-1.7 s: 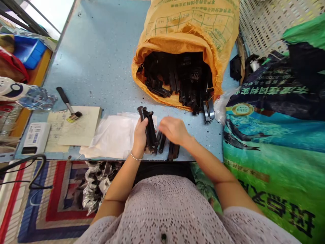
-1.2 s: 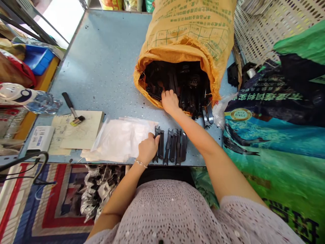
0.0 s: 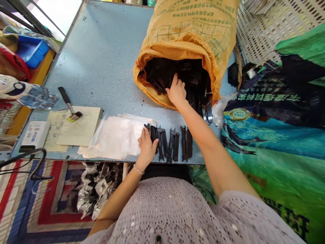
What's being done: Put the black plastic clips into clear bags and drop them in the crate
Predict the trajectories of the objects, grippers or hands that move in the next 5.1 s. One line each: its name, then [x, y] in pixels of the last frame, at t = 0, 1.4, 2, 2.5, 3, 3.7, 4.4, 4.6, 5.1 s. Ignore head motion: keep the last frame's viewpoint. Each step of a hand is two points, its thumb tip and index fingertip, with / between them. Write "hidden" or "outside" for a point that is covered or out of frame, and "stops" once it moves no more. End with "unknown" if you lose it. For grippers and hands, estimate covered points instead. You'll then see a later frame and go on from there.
black plastic clip: hidden [152, 141] [149, 132] [129, 130] [115, 132] [117, 132] [117, 150] [115, 154] [113, 154]
black plastic clip: [150, 136] hidden [130, 148] stops
clear plastic bag: hidden hidden hidden [114, 140] [103, 145] [107, 142] [103, 144] [103, 147] [105, 151]
left hand: [156, 138]/[146, 126] [141, 135]/[146, 129] [126, 153]/[127, 144] [113, 138]/[113, 140] [102, 143]/[93, 144] [102, 144]/[106, 143] [112, 161]/[114, 145] [106, 165]/[111, 157] [123, 170]/[121, 153]
right hand: [167, 86]/[175, 77] [151, 156]/[151, 139] [149, 142]/[149, 138] [133, 140]/[132, 138] [119, 138]/[121, 138] [122, 139]/[124, 140] [118, 153]/[120, 157] [117, 155]/[117, 157] [116, 167]/[117, 156]

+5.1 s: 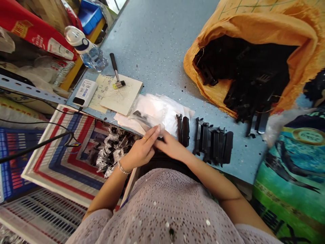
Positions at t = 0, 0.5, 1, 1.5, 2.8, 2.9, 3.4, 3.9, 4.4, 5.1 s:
black plastic clip: [183, 130] [183, 135] [177, 110] [156, 112] hidden hidden hidden hidden hidden hidden
black plastic clip: [201, 138] [201, 138] [201, 138] [201, 138] [198, 136] [198, 136] [188, 121] [161, 112] [152, 119] hidden
left hand: [153, 147]/[162, 130] [115, 147]/[116, 143] [156, 122]/[152, 122] [142, 121]/[148, 118] unknown
right hand: [151, 142]/[151, 133] [187, 127]/[177, 127] [185, 119]/[178, 119] [160, 119]/[162, 120] [199, 142]/[201, 130] [199, 142]/[201, 130] [189, 129]/[186, 120] [163, 121]/[160, 115] [154, 125]/[156, 121] [223, 140]/[213, 133]

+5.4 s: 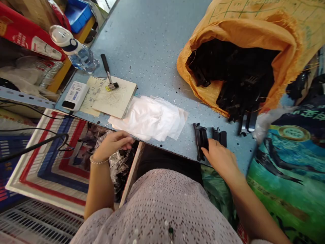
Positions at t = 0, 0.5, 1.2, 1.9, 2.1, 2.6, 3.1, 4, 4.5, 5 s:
black plastic clip: [201, 141] [168, 118] [157, 124] hidden hidden hidden hidden hidden hidden hidden
black plastic clip: [219, 139] [219, 139] [219, 139] [219, 139] [217, 147] [188, 124] [157, 125] hidden hidden hidden
left hand: [132, 136]/[132, 137] [147, 121]/[145, 120] [138, 131]/[146, 119] [113, 144]/[110, 145] [122, 145]/[118, 145] [150, 120]/[149, 123] [146, 129]/[155, 118] [114, 136]/[111, 136] [167, 147]/[169, 144] [205, 117]/[201, 113]
right hand: [204, 148]/[209, 146] [169, 125]/[164, 124] [157, 128]/[153, 130] [233, 142]/[219, 130] [226, 142]/[215, 136] [190, 138]/[190, 123] [162, 128]/[161, 116] [169, 140]/[166, 138] [199, 78]/[205, 75] [207, 113]/[206, 116]

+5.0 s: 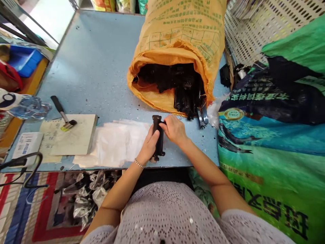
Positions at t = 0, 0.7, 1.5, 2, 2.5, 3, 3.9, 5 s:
black plastic clip: [158, 137] [168, 148] [186, 151] stops
black plastic clip: hidden hidden [155, 135] [171, 148] stops
black plastic clip: hidden hidden hidden [162, 115] [153, 137] [161, 146] [175, 149] [175, 149]
black plastic clip: hidden hidden hidden hidden hidden [192, 105] [153, 138] hidden
left hand: [157, 129]/[159, 124] [168, 140]/[163, 134] [152, 124]/[152, 118] [156, 127]/[158, 120] [150, 127]/[160, 133] [163, 145]/[156, 132] [151, 132]/[157, 136] [153, 135]/[159, 141]
right hand: [159, 124]/[164, 124] [185, 105]/[187, 105] [160, 139]/[162, 146] [166, 125]/[168, 116] [158, 141]/[160, 142] [189, 111]/[196, 105] [152, 157]/[157, 157] [158, 129]/[162, 135]

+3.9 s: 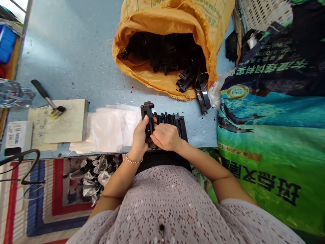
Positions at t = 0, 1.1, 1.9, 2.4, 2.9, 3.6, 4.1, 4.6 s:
black plastic clip: [148, 122] hidden [162, 136] [162, 136] [162, 136] [162, 136] [161, 132] [149, 133]
black plastic clip: hidden [149, 128] [148, 135] [152, 113] [109, 117] [108, 133] hidden hidden
clear plastic bag: hidden hidden hidden [119, 126] [108, 130] [103, 130] hidden hidden
left hand: [146, 115]/[152, 119] [147, 117]/[154, 124] [148, 122]/[156, 131] [126, 131]/[121, 126] [109, 132]/[108, 132] [115, 155]/[115, 140] [85, 173]/[85, 173] [107, 142]/[107, 140]
right hand: [148, 141]/[153, 140] [153, 110]/[157, 118] [174, 124]/[164, 118] [156, 121]/[154, 117] [112, 130]/[112, 130] [118, 140]/[118, 143] [168, 126]/[161, 122] [158, 122]/[151, 120]

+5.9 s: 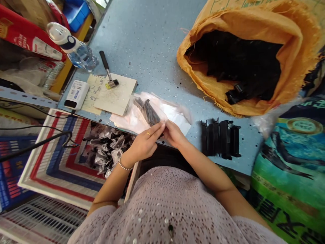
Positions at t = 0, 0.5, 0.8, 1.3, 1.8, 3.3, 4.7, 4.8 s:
black plastic clip: [210, 138] [210, 140] [206, 144] [170, 114] [159, 123] [135, 140] hidden hidden
clear plastic bag: hidden hidden hidden [149, 115] [142, 114] [137, 141] hidden hidden
left hand: [155, 138]/[164, 123] [107, 141]/[107, 139] [119, 138]/[117, 136] [150, 117]/[149, 119] [135, 117]/[134, 116] [125, 161]/[132, 152] [146, 118]/[144, 117] [146, 118]/[146, 118]
right hand: [160, 119]/[159, 123] [219, 131]/[209, 123] [211, 134]/[205, 131] [180, 122]/[175, 119] [171, 126]/[167, 124] [162, 157]/[150, 152] unknown

